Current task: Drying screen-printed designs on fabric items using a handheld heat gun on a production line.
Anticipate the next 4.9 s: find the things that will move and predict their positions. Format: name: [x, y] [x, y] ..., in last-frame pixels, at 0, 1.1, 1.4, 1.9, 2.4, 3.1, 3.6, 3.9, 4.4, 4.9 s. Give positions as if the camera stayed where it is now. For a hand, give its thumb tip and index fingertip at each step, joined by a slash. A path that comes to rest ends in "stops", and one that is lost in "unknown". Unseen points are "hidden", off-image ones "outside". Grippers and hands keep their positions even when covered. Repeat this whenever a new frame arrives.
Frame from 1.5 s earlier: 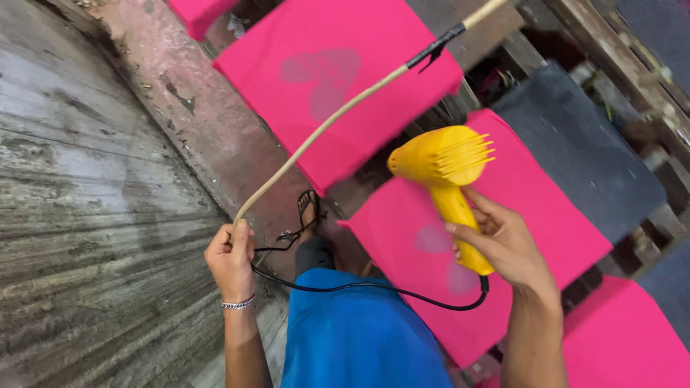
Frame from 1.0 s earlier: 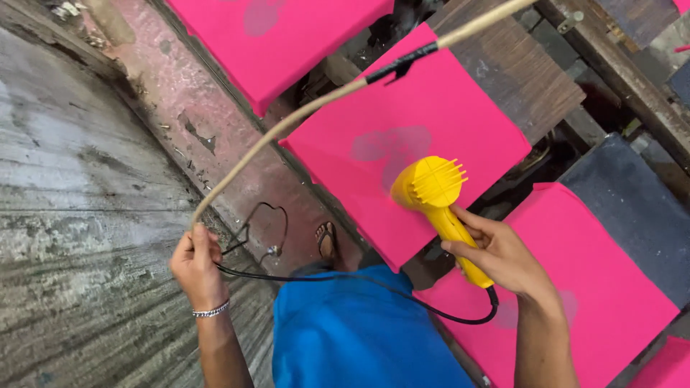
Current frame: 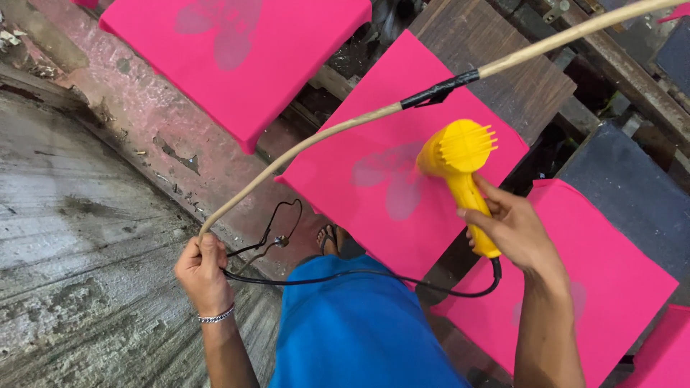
yellow heat gun with black cord: [459, 170] [471, 153] [457, 176] [361, 87] [226, 26] outside outside outside outside outside
beige extension cable with black tape: [361, 120] [378, 99] [384, 97] [377, 136] [223, 142] [205, 16] [188, 10] [191, 13] [184, 22] [198, 9]
left hand: [207, 231]/[223, 251] [225, 216]/[235, 237] [230, 208]/[238, 233] [211, 193]/[206, 214] [101, 138]/[90, 147] [9, 59]/[18, 87] outside outside outside outside/[2, 83]
right hand: [461, 217]/[472, 176] [473, 196]/[481, 157] [470, 219]/[470, 178] [373, 136]/[379, 96] [235, 61]/[247, 27] [213, 35]/[234, 9] [216, 14]/[234, 3] outside [166, 1]/outside outside

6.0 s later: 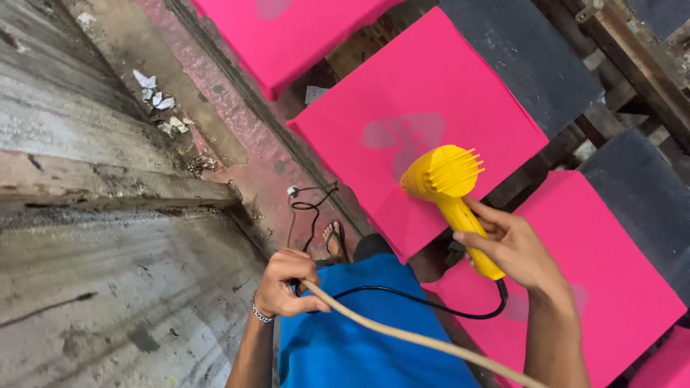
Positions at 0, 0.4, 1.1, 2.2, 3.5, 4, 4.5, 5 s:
yellow heat gun with black cord: [448, 194] [446, 174] [478, 131] [434, 127] outside outside outside outside
beige extension cable with black tape: [426, 342] [432, 292] [441, 275] [413, 232] outside outside outside outside
left hand: [336, 303]/[313, 292] [291, 267]/[283, 261] [295, 237]/[287, 235] [299, 201]/[290, 204] outside outside outside outside
right hand: [459, 234]/[464, 193] [450, 214]/[454, 175] [477, 168]/[490, 135] [443, 161]/[441, 130] outside outside outside outside

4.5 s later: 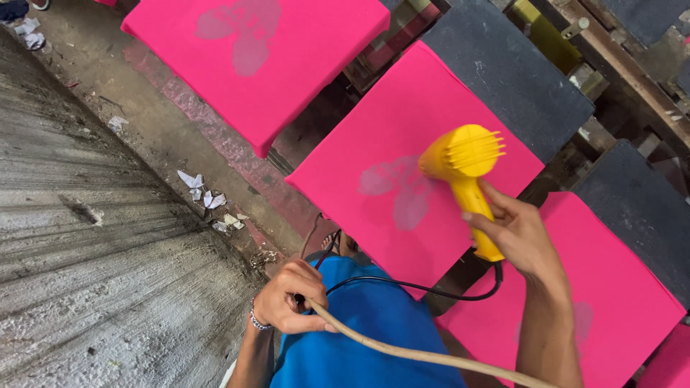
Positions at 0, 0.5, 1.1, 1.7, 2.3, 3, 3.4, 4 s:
yellow heat gun with black cord: [465, 175] [434, 185] [401, 133] [233, 36] [237, 5] outside outside outside
beige extension cable with black tape: [431, 357] [432, 332] [346, 268] [202, 104] [192, 1] [184, 11] [180, 21] [183, 9]
left hand: [337, 327]/[322, 320] [321, 316]/[311, 307] [269, 251]/[255, 248] [51, 122]/[48, 132] outside outside outside outside
right hand: [462, 217]/[476, 180] [444, 225]/[443, 187] [401, 183]/[415, 140] [227, 75]/[255, 41] [223, 53]/[253, 26] [225, 19]/outside [185, 32]/[216, 9] outside

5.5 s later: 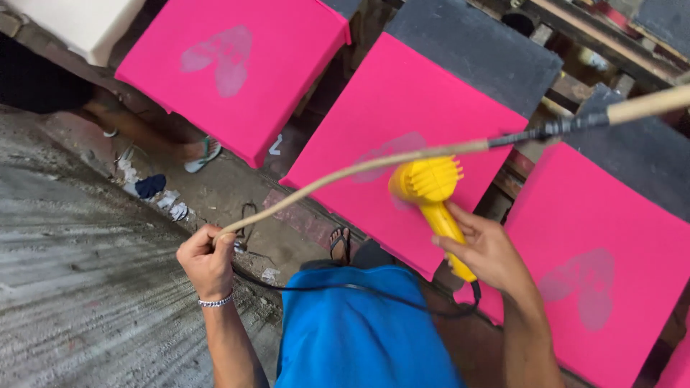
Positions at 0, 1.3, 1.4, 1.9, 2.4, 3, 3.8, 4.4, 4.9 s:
yellow heat gun with black cord: [431, 200] [431, 145] [412, 150] [452, 140] [456, 122] [271, 65] [261, 59] [221, 51] [212, 47]
beige extension cable with black tape: [404, 157] [398, 191] [395, 193] [382, 195] [384, 157] [204, 85] outside outside [154, 4]
left hand: [233, 230]/[229, 249] [226, 216]/[218, 227] [224, 216]/[216, 228] [238, 218]/[230, 224] [243, 179]/[233, 189] [123, 90]/[100, 94] [28, 9]/[17, 21] [31, 6]/[36, 13] [15, 1]/[23, 14]
right hand: [439, 244]/[450, 203] [433, 188]/[450, 155] [416, 192]/[430, 156] [455, 186]/[465, 149] [467, 166]/[478, 126] [268, 103]/[291, 71] [251, 94]/[274, 67] [194, 82]/[234, 65] [187, 71]/[225, 56]

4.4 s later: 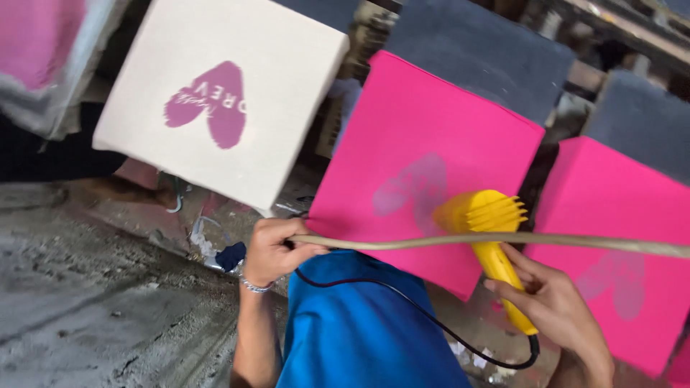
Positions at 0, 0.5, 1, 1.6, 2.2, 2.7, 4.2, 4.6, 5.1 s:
yellow heat gun with black cord: [487, 233] [481, 232] [427, 215] [438, 204] [473, 168] [488, 171] [246, 130] [232, 130] [240, 146]
beige extension cable with black tape: [485, 237] [498, 248] [481, 240] [475, 245] [484, 248] [483, 246] [210, 203] [158, 147] [132, 134]
left hand: [328, 251]/[315, 246] [318, 254]/[306, 252] [316, 244]/[293, 253] [316, 246]/[294, 256] [313, 249]/[291, 259] [318, 261]/[304, 260] [69, 187]/[51, 193] [19, 128]/[4, 139] [31, 116]/[10, 121]
right hand: [488, 286]/[497, 242] [480, 276]/[490, 236] [445, 259]/[444, 217] [441, 255]/[445, 212] [472, 219]/[485, 178] [489, 219]/[503, 181] [241, 196]/[265, 144] [220, 196]/[246, 149] [231, 207]/[253, 158]

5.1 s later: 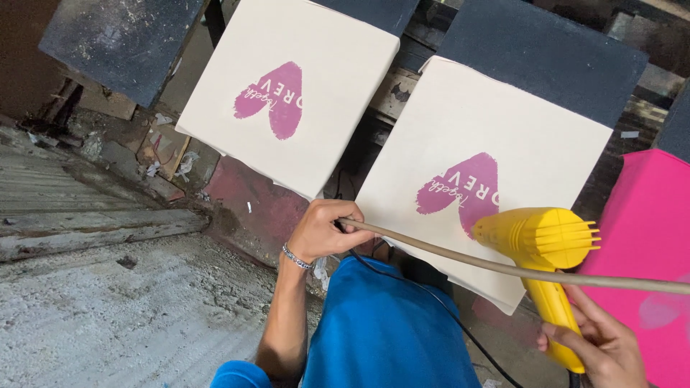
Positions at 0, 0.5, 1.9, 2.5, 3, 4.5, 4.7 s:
yellow heat gun with black cord: [541, 259] [533, 241] [535, 249] [514, 224] [521, 207] [488, 208] [495, 203]
beige extension cable with black tape: [507, 269] [523, 275] [525, 221] [514, 229] [513, 237] [547, 228] [538, 222]
left hand: [376, 230]/[359, 234] [341, 223]/[334, 229] [332, 192]/[310, 196] [327, 191]/[306, 198] [327, 192]/[301, 205] [342, 198]/[314, 208] [343, 194]/[313, 205]
right hand: [547, 329]/[560, 273] [530, 314]/[548, 261] [528, 321]/[547, 269] [516, 293]/[529, 245] [529, 285]/[534, 238] [505, 266]/[502, 226] [511, 264]/[508, 223]

